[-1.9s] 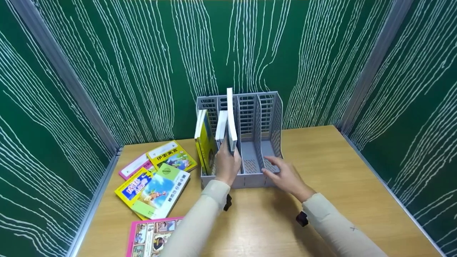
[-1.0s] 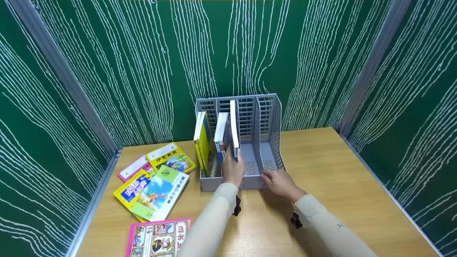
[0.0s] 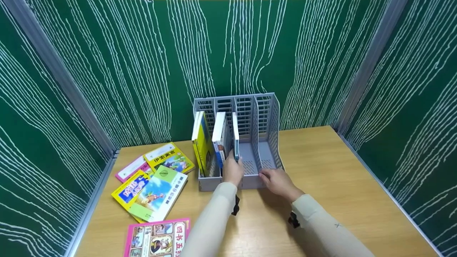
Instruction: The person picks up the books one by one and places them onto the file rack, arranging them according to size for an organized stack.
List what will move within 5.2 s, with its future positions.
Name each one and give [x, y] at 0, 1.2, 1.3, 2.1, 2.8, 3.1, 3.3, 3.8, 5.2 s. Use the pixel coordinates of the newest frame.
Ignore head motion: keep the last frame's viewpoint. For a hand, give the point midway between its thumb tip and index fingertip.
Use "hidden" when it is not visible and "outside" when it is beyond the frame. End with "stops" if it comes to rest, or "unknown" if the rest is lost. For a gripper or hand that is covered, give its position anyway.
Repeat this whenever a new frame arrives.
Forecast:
pink book with portrait pictures on the cover: [156, 243] [156, 243] [156, 243] [156, 243] [156, 243] [156, 243] [156, 243] [160, 254] [171, 211]
left hand: [246, 152] [239, 166] [239, 165] [226, 163] [201, 198] [194, 222] [190, 228] [186, 225] [191, 187]

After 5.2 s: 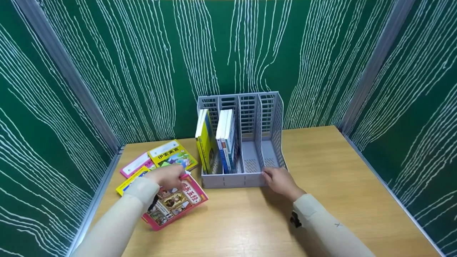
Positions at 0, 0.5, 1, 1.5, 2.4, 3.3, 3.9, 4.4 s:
pink book with portrait pictures on the cover: [174, 201] [187, 192] [199, 179] [204, 160] [224, 145] [242, 148] [247, 148] [246, 128]
left hand: [194, 184] [203, 177] [208, 163] [208, 146] [218, 139] [232, 144] [234, 141] [225, 143]
right hand: [271, 173] [271, 174] [272, 174] [271, 159] [247, 160] [247, 153] [253, 151] [267, 137]

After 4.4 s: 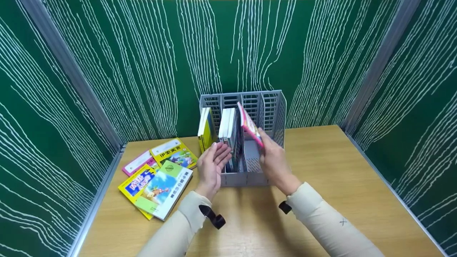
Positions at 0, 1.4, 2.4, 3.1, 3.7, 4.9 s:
pink book with portrait pictures on the cover: [251, 126] [263, 129] [249, 137] [246, 141] stops
left hand: [228, 142] [233, 170] [232, 176] [232, 176] [232, 173] [180, 166]
right hand: [270, 136] [275, 131] [257, 150] [255, 152] [255, 152] [270, 156]

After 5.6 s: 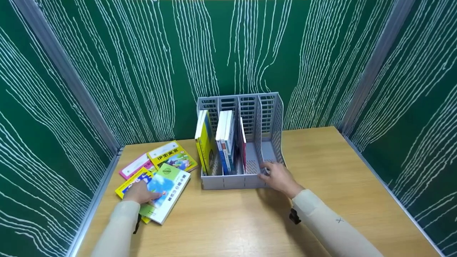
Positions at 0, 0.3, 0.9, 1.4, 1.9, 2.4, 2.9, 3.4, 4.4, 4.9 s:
light green book: [164, 193] [164, 192] [164, 192] [164, 192] [166, 190] [170, 187] [174, 180] [173, 163] [193, 147] [218, 151]
left hand: [164, 190] [165, 193] [164, 197] [159, 193] [164, 191] [169, 190] [176, 184] [177, 174] [190, 162] [214, 162]
right hand: [269, 170] [268, 172] [269, 173] [269, 174] [269, 175] [269, 175] [269, 175] [269, 172] [254, 158] [246, 163]

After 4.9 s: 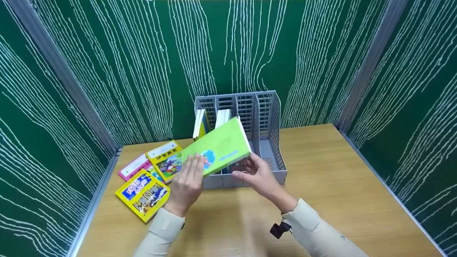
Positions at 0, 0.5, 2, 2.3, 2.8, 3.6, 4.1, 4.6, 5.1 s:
light green book: [216, 150] [231, 156] [256, 139] [269, 134] [284, 132] [279, 139] [260, 145] [252, 139] [246, 141]
left hand: [212, 160] [226, 165] [221, 157] [219, 160] [221, 164] [225, 173] stops
right hand: [244, 161] [248, 159] [279, 144] [291, 139] [299, 139] [289, 149] [272, 152] [262, 144] [253, 143]

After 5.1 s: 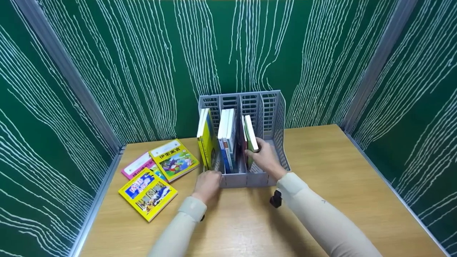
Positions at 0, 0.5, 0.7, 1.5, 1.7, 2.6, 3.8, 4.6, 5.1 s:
left hand: [229, 176] [230, 176] [229, 176] [229, 176] [229, 176] [224, 171] [160, 194] [158, 199] [154, 197]
right hand: [257, 143] [254, 144] [255, 144] [256, 142] [256, 141] [263, 146] [269, 171] [271, 174] [271, 174]

